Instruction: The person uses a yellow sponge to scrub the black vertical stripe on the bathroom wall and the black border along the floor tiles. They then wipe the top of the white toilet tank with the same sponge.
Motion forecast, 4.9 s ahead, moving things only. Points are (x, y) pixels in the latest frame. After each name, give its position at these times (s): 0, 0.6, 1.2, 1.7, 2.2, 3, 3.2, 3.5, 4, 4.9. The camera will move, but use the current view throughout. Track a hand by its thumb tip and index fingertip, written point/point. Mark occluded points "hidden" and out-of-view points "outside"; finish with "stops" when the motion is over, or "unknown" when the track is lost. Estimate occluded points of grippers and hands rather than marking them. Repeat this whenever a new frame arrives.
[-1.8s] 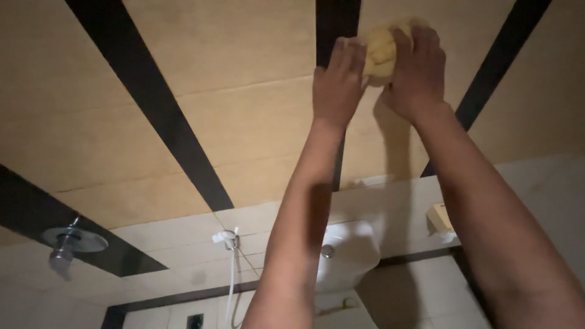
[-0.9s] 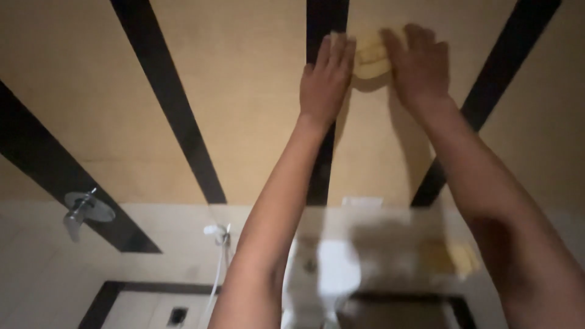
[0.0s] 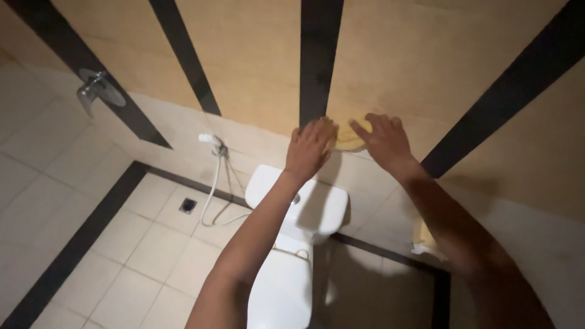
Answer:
yellow sponge: (355, 134) (454, 105) (538, 35) (568, 29) (502, 115) (435, 174) (444, 165) (421, 193) (388, 156) (338, 121)
left hand: (330, 151)/(335, 125) (361, 145)/(367, 123) (455, 99)/(482, 48) (494, 64)/(539, 13) (454, 128)/(482, 98) (392, 179)/(416, 158) (396, 190)/(419, 165) (387, 211)/(407, 185) (351, 174)/(362, 151) (304, 132)/(303, 104)
right hand: (372, 135)/(354, 120) (471, 111)/(478, 98) (559, 27)/(576, 10) outside (512, 131)/(516, 104) (442, 185)/(440, 163) (458, 177)/(450, 158) (435, 197)/(422, 183) (397, 173)/(396, 149) (355, 140)/(345, 113)

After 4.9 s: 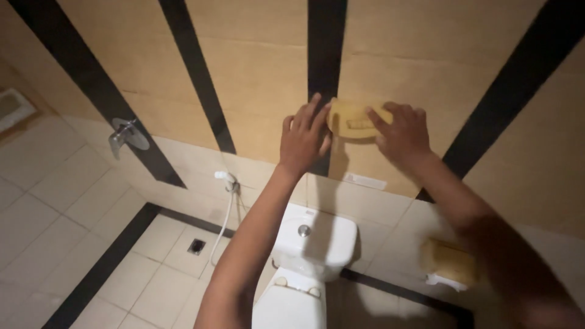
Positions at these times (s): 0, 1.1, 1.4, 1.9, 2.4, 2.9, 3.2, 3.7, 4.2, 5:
yellow sponge: (361, 120) (371, 203) (351, 225) (331, 224) (353, 253) (331, 244) (329, 249) (333, 245) (319, 243) (272, 312)
left hand: (327, 132)/(328, 103) (332, 247)/(337, 220) (318, 264)/(319, 237) (310, 284)/(308, 257) (303, 286)/(299, 260) (295, 273)/(286, 249) (295, 277)/(287, 251) (298, 280)/(288, 253) (301, 282)/(292, 255) outside/(261, 291)
right hand: (379, 139)/(368, 111) (384, 223)/(378, 200) (368, 233)/(359, 220) (351, 240)/(344, 223) (364, 271)/(365, 247) (335, 266)/(330, 239) (333, 274)/(328, 247) (334, 264)/(332, 244) (319, 260)/(316, 243) outside/(269, 288)

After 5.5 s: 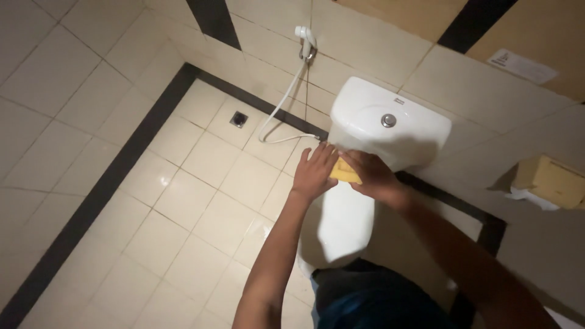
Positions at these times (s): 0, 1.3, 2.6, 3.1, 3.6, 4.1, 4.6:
yellow sponge: (346, 169) (371, 66) (353, 63) (358, 63) (347, 73) (334, 69) (385, 51)
left hand: (332, 179)/(337, 149) (363, 101)/(361, 69) (366, 86)/(360, 62) (363, 83)/(364, 62) (355, 97)/(353, 73) (357, 88)/(339, 64) (396, 78)/(386, 49)
right hand: (353, 181)/(341, 151) (372, 85)/(372, 56) (406, 91)/(398, 73) (408, 93)/(400, 75) (409, 94)/(401, 75) (410, 93)/(401, 74) (418, 89)/(407, 71)

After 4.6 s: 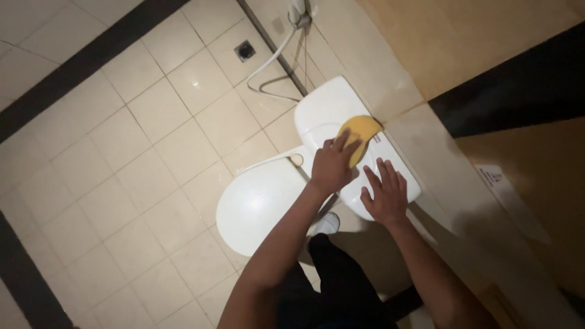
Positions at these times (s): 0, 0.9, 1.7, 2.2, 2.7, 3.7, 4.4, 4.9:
yellow sponge: (356, 139) (356, 175) (375, 182) (388, 202) (378, 233) (382, 158) (348, 223) (303, 248)
left hand: (351, 170)/(357, 138) (354, 206)/(358, 179) (367, 210)/(359, 175) (352, 214)/(355, 183) (350, 210)/(352, 179) (315, 214)/(319, 189) (317, 225)/(332, 205) (284, 247)/(308, 226)
right hand: (365, 189)/(366, 166) (362, 196)/(377, 172) (363, 198)/(375, 173) (379, 223)/(387, 197) (375, 255)/(379, 232) (375, 176)/(384, 153) (344, 240)/(352, 219) (298, 264)/(312, 237)

